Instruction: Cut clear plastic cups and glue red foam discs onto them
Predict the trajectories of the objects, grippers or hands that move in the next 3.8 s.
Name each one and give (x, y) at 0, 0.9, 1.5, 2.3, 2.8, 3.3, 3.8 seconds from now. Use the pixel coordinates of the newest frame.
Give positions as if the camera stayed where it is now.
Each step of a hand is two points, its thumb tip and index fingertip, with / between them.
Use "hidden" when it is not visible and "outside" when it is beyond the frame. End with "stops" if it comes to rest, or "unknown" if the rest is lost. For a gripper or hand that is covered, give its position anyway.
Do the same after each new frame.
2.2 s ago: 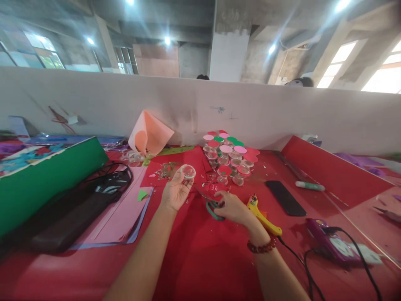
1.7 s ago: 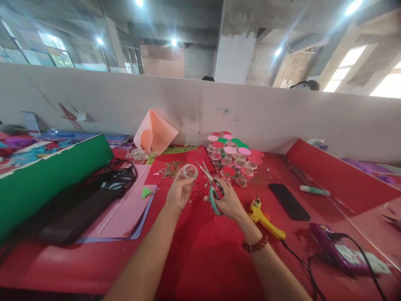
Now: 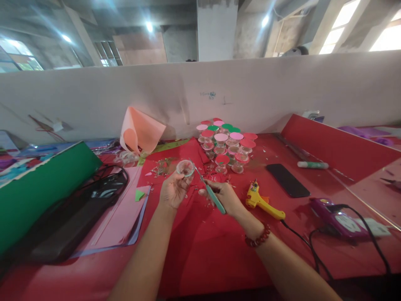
left hand: (183, 175)/(183, 160) (185, 176)/(182, 158) (185, 176)/(184, 157) (178, 170)/(178, 159) stops
right hand: (200, 193)/(203, 195) (206, 191)/(206, 175) (207, 190)/(206, 178) (208, 191)/(206, 178) (203, 193)/(203, 189) (205, 187)/(204, 195) (206, 191)/(205, 180)

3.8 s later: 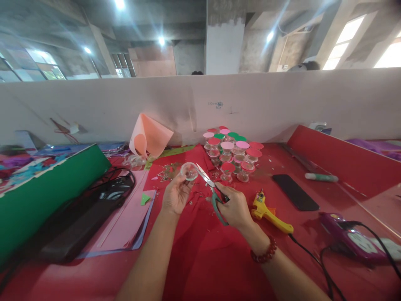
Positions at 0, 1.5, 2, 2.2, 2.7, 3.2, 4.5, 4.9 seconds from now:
green-handled scissors: (214, 191) (213, 192) (215, 197) (219, 199) (214, 191) (213, 194) (213, 193) (213, 198)
right hand: (213, 198)/(212, 187) (211, 199)/(211, 190) (207, 203)/(210, 206) (213, 197)/(213, 207) (213, 198)/(212, 188) (214, 202)/(209, 196) (215, 201)/(211, 188) (206, 205)/(208, 206)

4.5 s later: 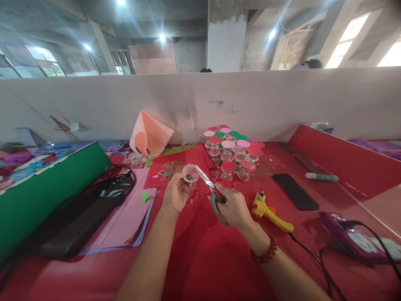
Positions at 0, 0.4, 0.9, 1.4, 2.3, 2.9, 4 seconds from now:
right hand: (215, 199)/(212, 187) (207, 203)/(209, 205) (210, 200)/(211, 193) (213, 198)/(213, 185) (207, 201)/(209, 203) (211, 198)/(212, 185) (207, 199)/(210, 197)

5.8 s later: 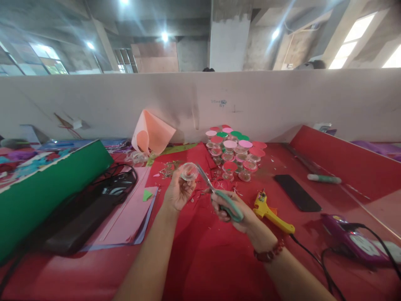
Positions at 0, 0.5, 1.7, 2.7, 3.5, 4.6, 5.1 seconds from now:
right hand: (213, 196)/(210, 200) (219, 198)/(214, 183) (212, 200)/(212, 188) (206, 203)/(208, 205) (209, 199)/(208, 197) (217, 199)/(213, 185) (214, 202)/(209, 195)

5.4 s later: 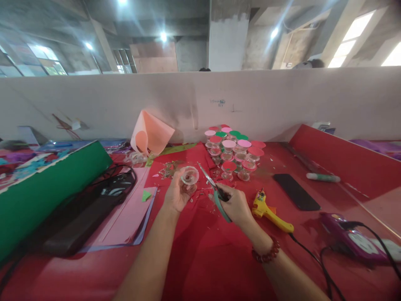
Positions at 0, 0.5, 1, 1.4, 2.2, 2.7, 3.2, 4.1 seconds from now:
right hand: (213, 197)/(211, 192) (214, 200)/(210, 188) (213, 199)/(209, 195) (213, 199)/(211, 188) (208, 199)/(206, 199) (212, 199)/(210, 187) (207, 202)/(208, 202) (212, 200)/(211, 188)

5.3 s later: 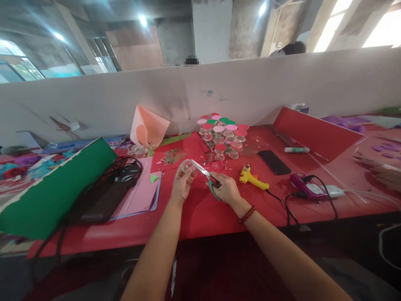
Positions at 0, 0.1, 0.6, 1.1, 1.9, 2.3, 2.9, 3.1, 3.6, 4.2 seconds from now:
right hand: (211, 183)/(208, 174) (211, 183)/(209, 173) (210, 184)/(209, 173) (208, 183)/(209, 172) (209, 184)/(209, 172) (208, 184)/(209, 173) (208, 183)/(208, 171) (209, 184)/(208, 173) (211, 186)/(208, 175) (207, 187)/(205, 181)

